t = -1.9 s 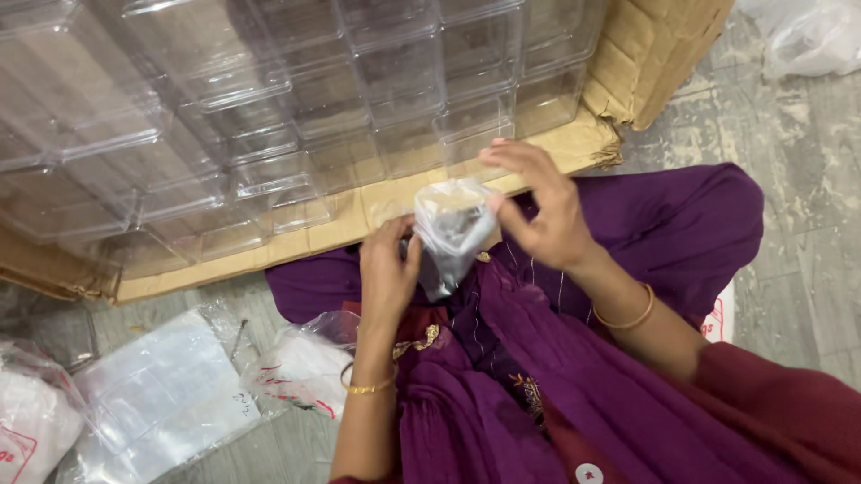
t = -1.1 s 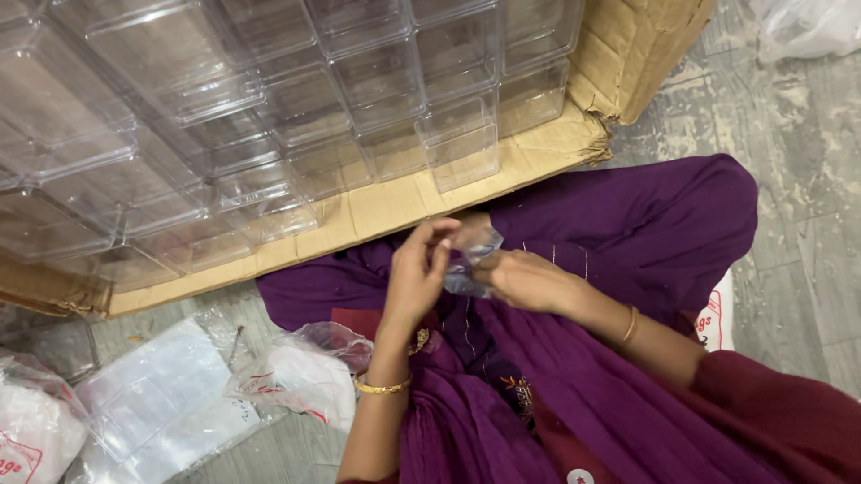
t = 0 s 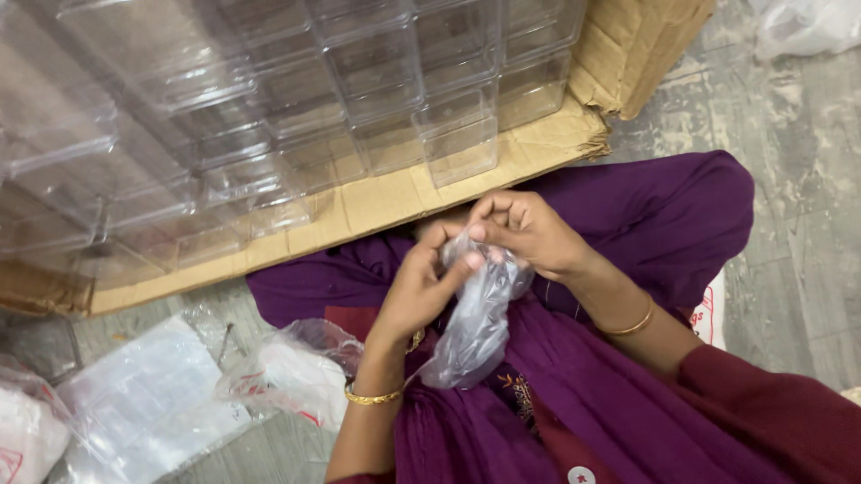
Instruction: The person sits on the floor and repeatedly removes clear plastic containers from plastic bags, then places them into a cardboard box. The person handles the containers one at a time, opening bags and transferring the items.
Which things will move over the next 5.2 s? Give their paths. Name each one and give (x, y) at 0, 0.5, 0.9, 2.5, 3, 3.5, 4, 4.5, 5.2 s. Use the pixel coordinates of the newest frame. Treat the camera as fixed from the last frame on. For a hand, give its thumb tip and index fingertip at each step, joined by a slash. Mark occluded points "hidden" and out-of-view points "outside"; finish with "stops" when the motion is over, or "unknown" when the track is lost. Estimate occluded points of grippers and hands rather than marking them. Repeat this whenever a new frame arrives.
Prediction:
clear plastic bag: (474, 309) (464, 189) (492, 241) (794, 27) hidden hidden hidden hidden hidden
clear plastic container: hidden hidden hidden hidden (11, 295) (153, 269) stops
clear plastic container: hidden hidden hidden hidden hidden (429, 18) (499, 129) (507, 128) (495, 162)
clear plastic container: hidden hidden hidden hidden hidden (307, 139) (307, 139) (350, 127) (404, 199)
clear plastic container: hidden hidden hidden hidden hidden (166, 42) (166, 42) (220, 11) (283, 80)
left hand: (465, 248)/(468, 237) (408, 163)/(397, 157) (422, 223)/(430, 209) unknown
right hand: (480, 235)/(476, 234) (494, 135)/(476, 123) (511, 189)/(500, 183) (830, 18)/outside (416, 114)/(425, 36) (453, 71)/outside (507, 139)/(500, 92) (374, 138)/(358, 51) (524, 192)/(512, 136)

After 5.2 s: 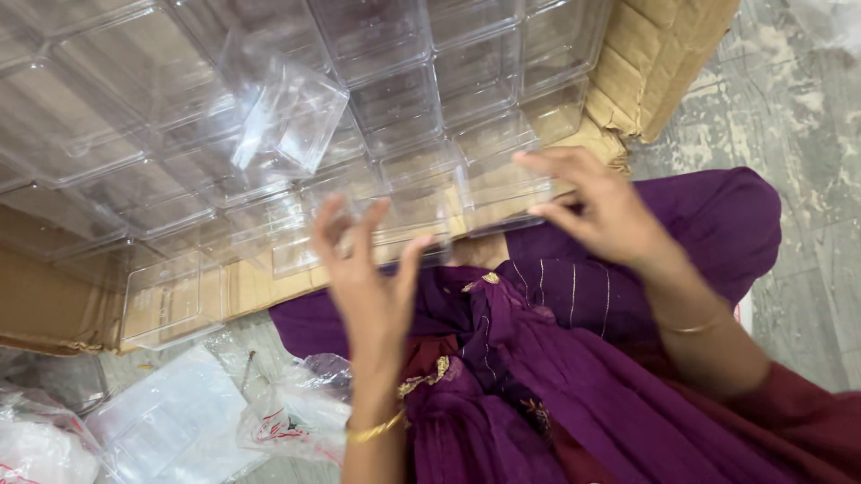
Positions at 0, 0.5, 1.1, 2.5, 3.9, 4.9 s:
clear plastic container: (412, 226) (429, 208) stops
clear plastic container: (289, 118) (239, 205) (346, 226) (355, 230) stops
printed milk bags packet: (303, 407) (303, 407) (303, 407) (343, 371) (364, 365) (340, 359)
left hand: (425, 241)/(377, 206) (257, 191)/(164, 179) (369, 234)/(319, 209) (281, 368)/(221, 362) (465, 382)/(447, 308) (437, 335)/(405, 283)
right hand: (531, 210)/(516, 156) (538, 196)/(536, 148) (543, 186)/(540, 144) (413, 334)/(394, 334) (436, 326)/(420, 314) (475, 316)/(452, 267)

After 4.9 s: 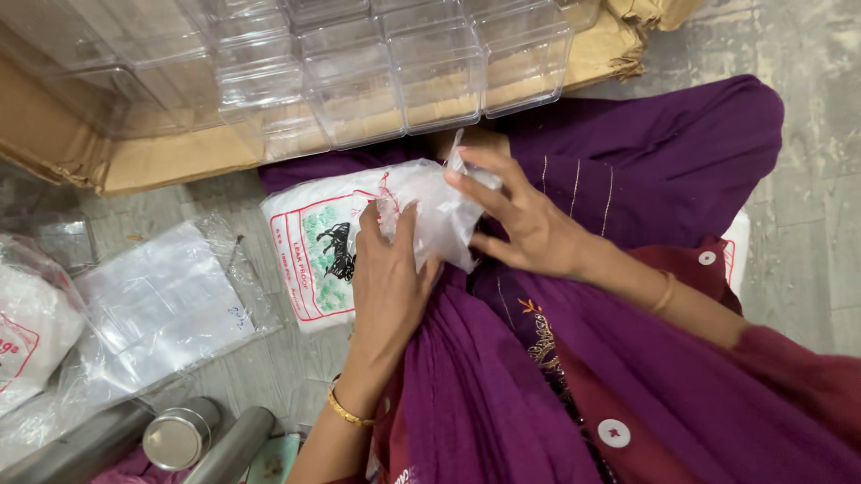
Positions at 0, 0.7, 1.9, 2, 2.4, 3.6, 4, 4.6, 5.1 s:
printed milk bags packet: (336, 249) (347, 294) (325, 281) stops
bundle of translucent plastic bags: (433, 212) (531, 153) (467, 258) (458, 258) (468, 258) (464, 256) (467, 280) (483, 244) (485, 237)
clear plastic bag: hidden hidden hidden hidden hidden (531, 151) (555, 193) (702, 120) hidden
left hand: (436, 258)/(409, 199) (334, 266)/(346, 250) (468, 214)/(484, 185) (465, 215)/(473, 179) (482, 169)/(481, 166) (465, 126)/(471, 86) (492, 152)/(494, 135) (513, 171)/(508, 148) (479, 154)/(500, 175)
right hand: (477, 237)/(458, 176) (564, 170)/(609, 157) (518, 200)/(517, 176) (513, 198)/(515, 196) (516, 188)/(514, 184) (586, 77)/(561, 47) (566, 132)/(558, 125) (776, 110)/(748, 109) (723, 71)/(722, 52)

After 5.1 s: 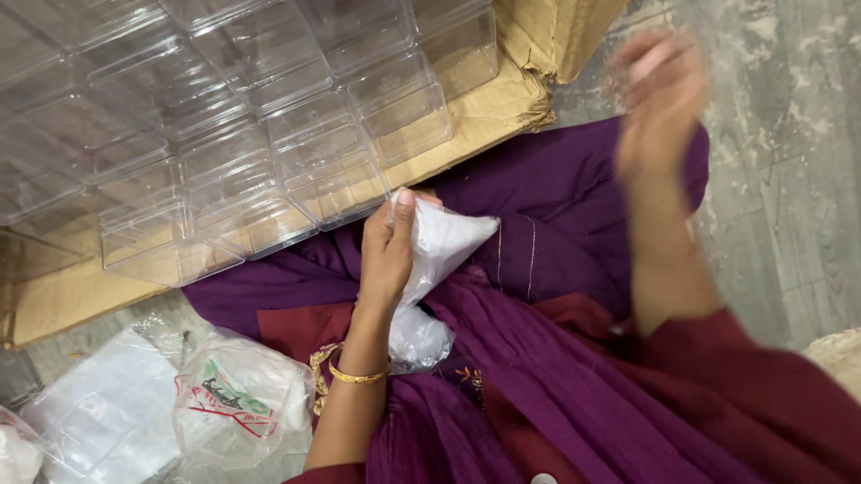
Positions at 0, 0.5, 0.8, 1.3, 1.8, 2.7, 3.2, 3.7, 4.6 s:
bundle of translucent plastic bags: (428, 276) (427, 281) (423, 288) (393, 302) (380, 257) (426, 243) (434, 230) (428, 251) (392, 302)
clear plastic bag: hidden hidden hidden (460, 275) (428, 242) (711, 54) hidden hidden hidden
left hand: (406, 194)/(434, 207) (433, 213)/(417, 211) (411, 221)/(418, 232) (369, 240)/(365, 247) (361, 209)/(359, 192) (424, 194)/(433, 185) (428, 198)/(426, 179) (421, 210)/(427, 218) (339, 253)/(365, 267)
right hand: (636, 75)/(634, 55) (470, 212)/(459, 201) (473, 195)/(459, 186) (494, 197)/(484, 220) (467, 168)/(447, 149) (773, 31)/(772, 44) (455, 209)/(450, 200) (468, 171)/(456, 172) (410, 193)/(402, 213)

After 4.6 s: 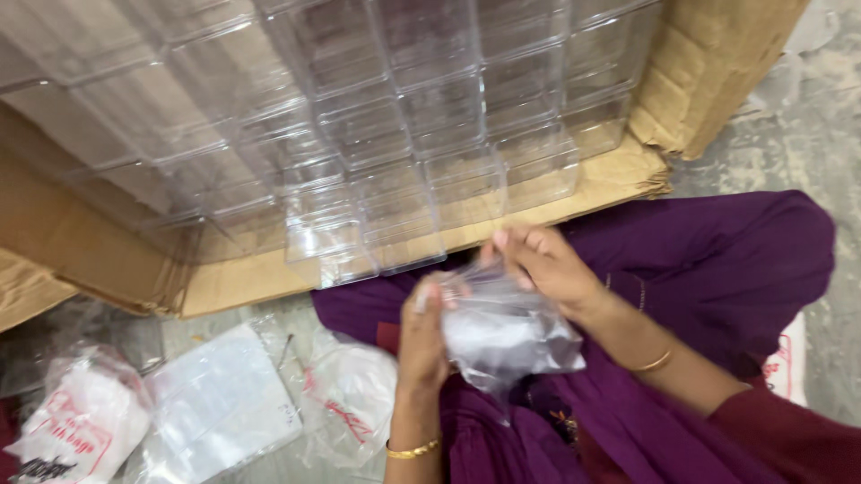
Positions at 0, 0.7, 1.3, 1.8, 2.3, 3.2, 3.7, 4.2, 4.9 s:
cardboard box of clear containers: (370, 134) (370, 134) (345, 19) (377, 127) (377, 127) (377, 127) (372, 142) (366, 114) (351, 118)
bundle of translucent plastic bags: (478, 336) (415, 284) (410, 277) (424, 278) (475, 298) (321, 344) (266, 318) (270, 299) (297, 357)
clear plastic bag: (518, 323) (430, 332) (443, 322) (452, 320) (517, 289) (798, 150) (780, 108) stops
left hand: (437, 284)/(456, 301) (368, 274)/(363, 226) (368, 270)/(360, 222) (375, 255)/(369, 212) (421, 246)/(430, 236) (300, 303)/(291, 295) (226, 286)/(223, 298) (247, 266)/(257, 268) (272, 284)/(283, 295)

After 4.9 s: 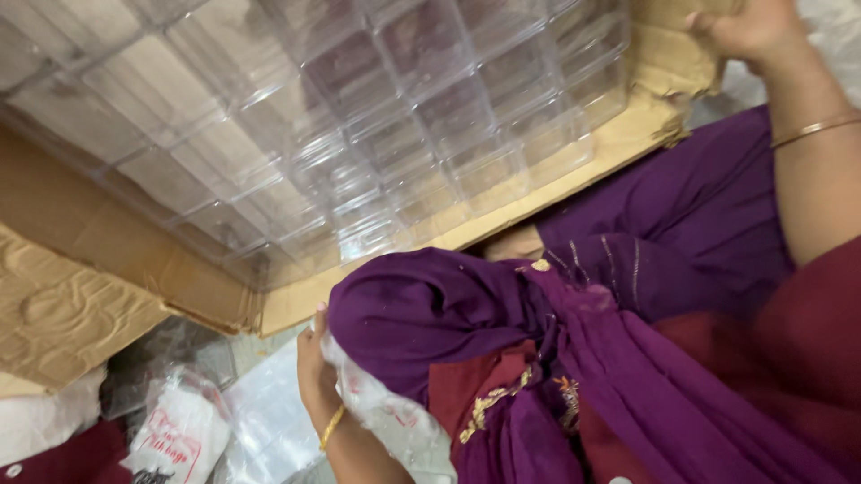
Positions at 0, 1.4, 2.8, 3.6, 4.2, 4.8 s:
cardboard box of clear containers: (363, 141) (358, 133) (403, 168) stops
bundle of translucent plastic bags: (347, 370) (396, 441) (475, 331) (477, 372) (494, 300) (432, 332)
clear plastic bag: hidden hidden hidden (537, 313) (523, 259) (559, 334)
left hand: (317, 305)/(329, 314) (386, 424)/(366, 422) (467, 274)/(469, 264) (497, 295)/(487, 299) (476, 237)/(477, 218) (512, 232)/(516, 229)
right hand: (687, 20)/(698, 20) (649, 28)/(674, 15) (499, 289)/(494, 287) (598, 229)/(588, 245) (562, 204)/(544, 185) (559, 255)/(541, 267)

